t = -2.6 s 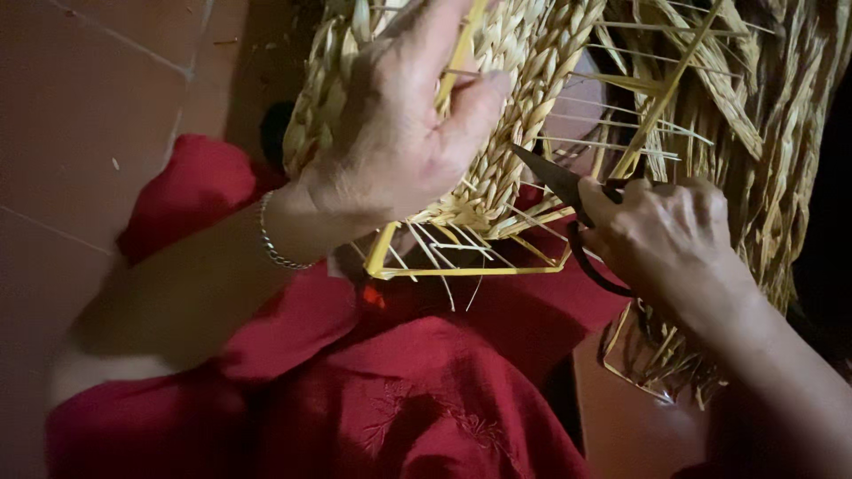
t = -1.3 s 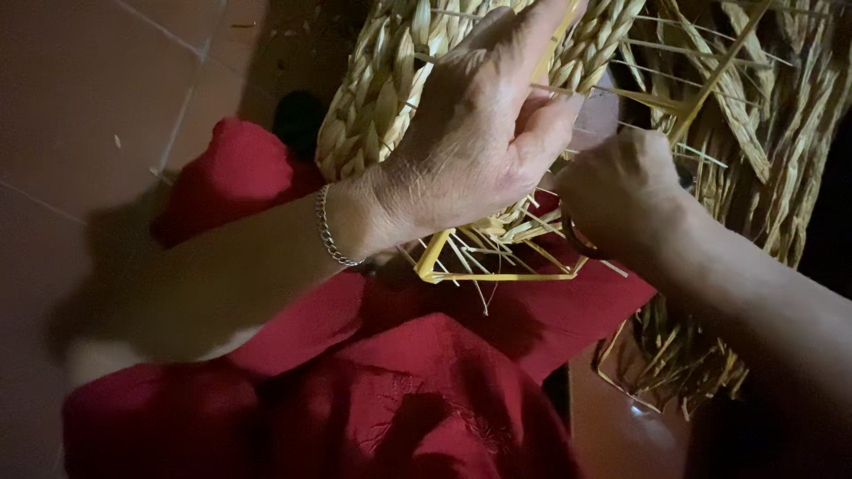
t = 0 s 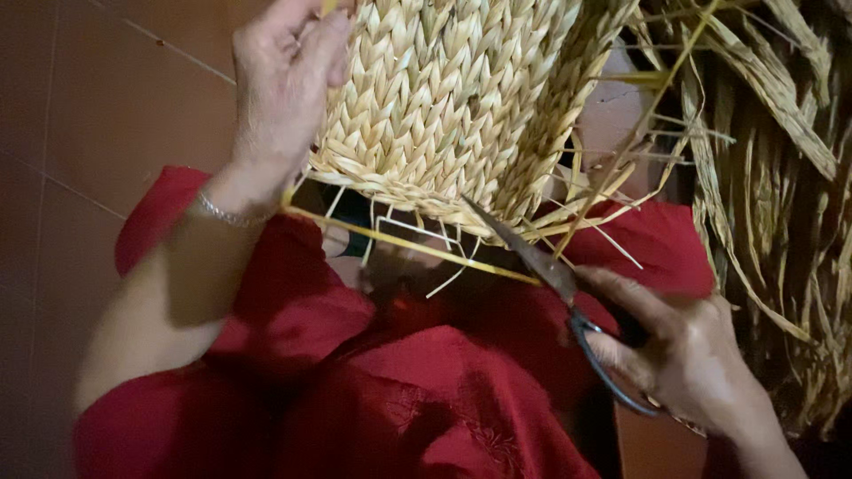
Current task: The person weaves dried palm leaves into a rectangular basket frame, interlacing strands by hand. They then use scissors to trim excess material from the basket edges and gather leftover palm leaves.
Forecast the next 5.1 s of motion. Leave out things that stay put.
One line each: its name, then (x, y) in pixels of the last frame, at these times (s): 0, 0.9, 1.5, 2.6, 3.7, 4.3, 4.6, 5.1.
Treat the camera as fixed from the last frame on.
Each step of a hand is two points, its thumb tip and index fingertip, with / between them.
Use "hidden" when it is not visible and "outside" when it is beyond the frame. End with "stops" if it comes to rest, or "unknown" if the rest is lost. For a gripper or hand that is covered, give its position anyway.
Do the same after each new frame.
woven rectangular basket on yellow frame: (459, 93) (472, 88) (485, 96) (495, 91) (520, 21) (516, 19) (518, 21) (520, 13)
large black scissors: (562, 286) (573, 298) (543, 284) (501, 243) (447, 99) (408, 80) (406, 81) (421, 57)
left hand: (339, 24)/(358, 23) (356, 51)/(364, 13) (382, 117)/(393, 85) (386, 106)/(405, 74) (358, 27)/(376, 15) (366, 33)/(381, 14) stops
right hand: (582, 334)/(591, 266) (596, 347)/(602, 293) (558, 333)/(555, 266) (500, 266)/(492, 239) (411, 135)/(425, 133) (447, 75)/(378, 87) (446, 84)/(374, 85) (457, 57)/(391, 57)

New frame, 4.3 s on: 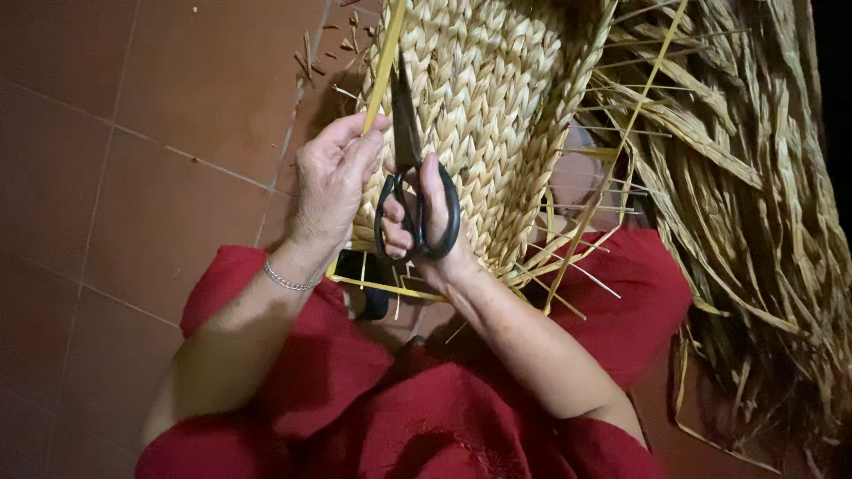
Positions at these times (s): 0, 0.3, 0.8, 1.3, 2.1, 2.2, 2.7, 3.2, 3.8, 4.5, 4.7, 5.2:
large black scissors: (410, 162) (409, 163) (417, 146) (404, 120) (401, 109) (400, 108) (402, 90) (400, 91) (402, 82) (400, 115) (398, 110) (400, 105)
right hand: (438, 156)/(387, 170) (439, 162)/(385, 170) (444, 142)/(395, 149) (420, 106)/(382, 135) (411, 104)/(379, 134) (408, 100)/(373, 135) (413, 83)/(376, 118) (413, 85)/(377, 109) (416, 75)/(378, 97) (417, 110)/(375, 152) (414, 105)/(383, 145) (415, 99)/(379, 131)

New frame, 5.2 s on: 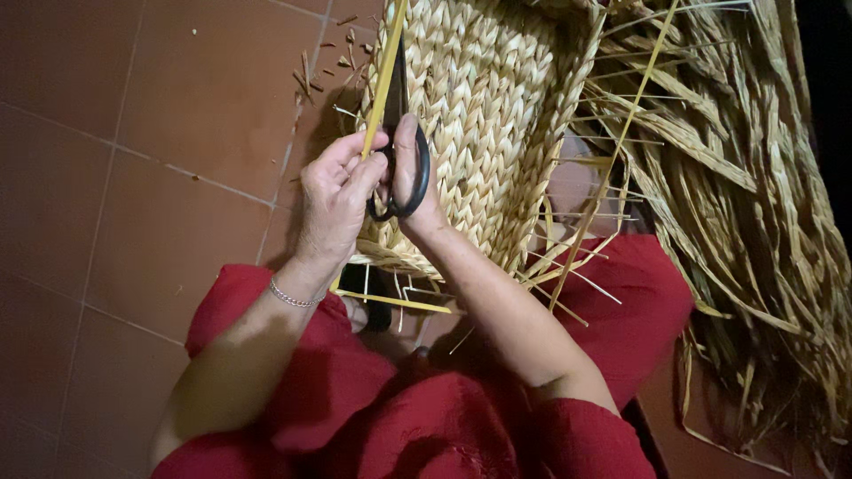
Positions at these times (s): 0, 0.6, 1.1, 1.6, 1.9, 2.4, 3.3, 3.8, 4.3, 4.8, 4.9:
woven rectangular basket on yellow frame: (475, 117) (476, 118) (474, 118) (467, 133) (466, 129) (467, 116) (448, 131) (685, 93) (707, 86) (727, 65) (727, 65)
large black scissors: (397, 122) (399, 118) (415, 121) (642, 131) (792, 55) outside (791, 194) outside outside outside outside
left hand: (379, 158)/(383, 139) (380, 158)/(385, 138) (383, 157)/(388, 140) (374, 139)/(380, 127) (373, 128)/(382, 121) (381, 120)/(388, 115) outside unknown
right hand: (411, 116)/(377, 148) (413, 111)/(371, 130) (437, 105)/(390, 127) (598, 141)/(614, 134) (754, 60)/(782, 17) outside (815, 237)/(743, 187) outside outside outside outside

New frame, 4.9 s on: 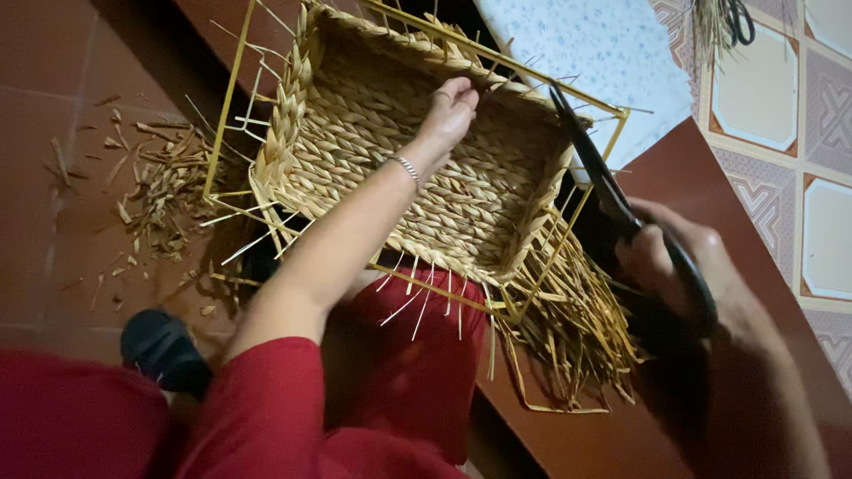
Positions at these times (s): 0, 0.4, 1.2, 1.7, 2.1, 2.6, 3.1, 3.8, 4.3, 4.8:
large black scissors: (623, 213) (604, 151) (581, 114) (557, 109) (567, 115) (553, 115) (546, 118) (586, 221) (558, 258) (537, 253)
left hand: (481, 85)/(479, 77) (505, 78)/(501, 90) (510, 89)/(505, 104) (507, 86)/(503, 102) (505, 88)/(501, 104) (500, 93)/(499, 107) (499, 96)/(497, 107) (460, 200)/(466, 207) (527, 243)/(520, 243) (515, 238)/(509, 243)
right hand: (647, 233)/(619, 214) (596, 146)/(632, 190) (558, 120)/(607, 155) (547, 124)/(585, 149) (559, 131)/(577, 143) (548, 125)/(571, 140) (536, 125)/(564, 144) (589, 271)/(606, 217) (605, 290)/(618, 272) (563, 269)/(581, 258)

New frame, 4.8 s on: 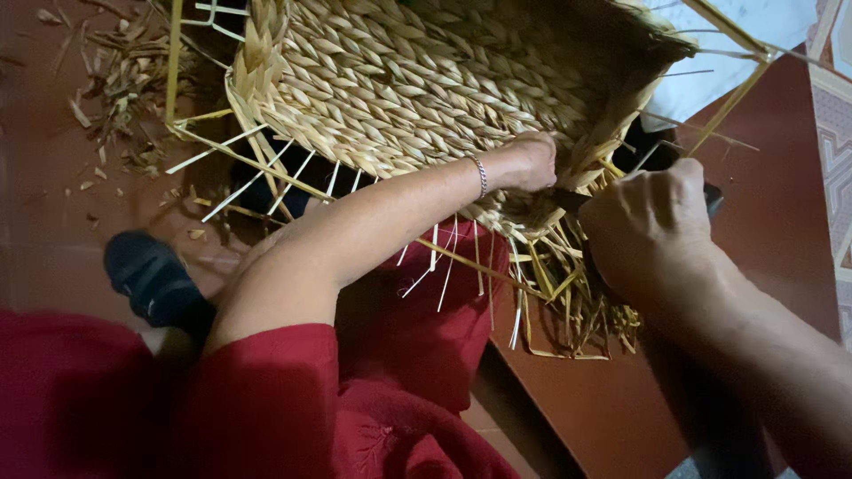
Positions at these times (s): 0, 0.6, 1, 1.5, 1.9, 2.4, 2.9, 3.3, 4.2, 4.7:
woven rectangular basket on yellow frame: (450, 80) (450, 80) (450, 80) (450, 80) (450, 80) (452, 97) (459, 80) (135, 142) (37, 187) (41, 161)
large black scissors: (579, 206) (576, 207) (581, 247) (686, 294) (673, 314) (603, 307) (596, 294) (563, 270) (555, 126) (572, 122)
left hand: (540, 170)/(532, 174) (509, 146)/(517, 152) (281, 76)/(316, 61) (156, 152)/(161, 130) (286, 232)/(283, 170) (320, 191)/(310, 183) outside/(278, 0) outside outside outside
right hand: (608, 229)/(635, 221) (606, 251)/(614, 218) (592, 305)/(588, 291) (672, 325)/(680, 311) (671, 341)/(662, 337) (598, 320)/(600, 309) (585, 305)/(593, 293) (549, 276)/(568, 260) (539, 149)/(566, 125) (551, 149)/(578, 126)

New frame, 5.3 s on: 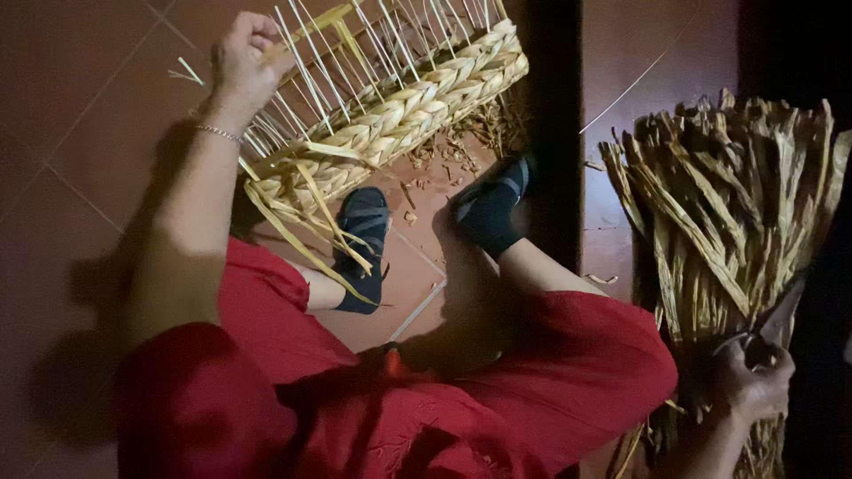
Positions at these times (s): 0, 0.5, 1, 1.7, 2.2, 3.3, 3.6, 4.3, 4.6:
woven rectangular basket on yellow frame: (379, 106) (372, 91) (351, 79) (363, 84) (368, 69) (358, 53) stops
large black scissors: (769, 333) (752, 338) (599, 252) (530, 107) (515, 95) (493, 102) (493, 90) (505, 70) (513, 65)
left hand: (289, 55)/(275, 32) (260, 48)/(249, 34) (245, 31)/(228, 19) (246, 56)/(238, 50) (249, 58)/(240, 51) (178, 30)/outside (186, 86)/(189, 76) (251, 170)/(247, 125) (252, 154)/(256, 129)
right hand: (736, 341)/(778, 346) (730, 356)/(754, 347) (581, 258)/(615, 227) (524, 148)/(544, 92) (521, 139)/(527, 78) (486, 129)/(500, 91) (485, 121)/(495, 86) (491, 98)/(492, 79) (502, 95)/(503, 79)

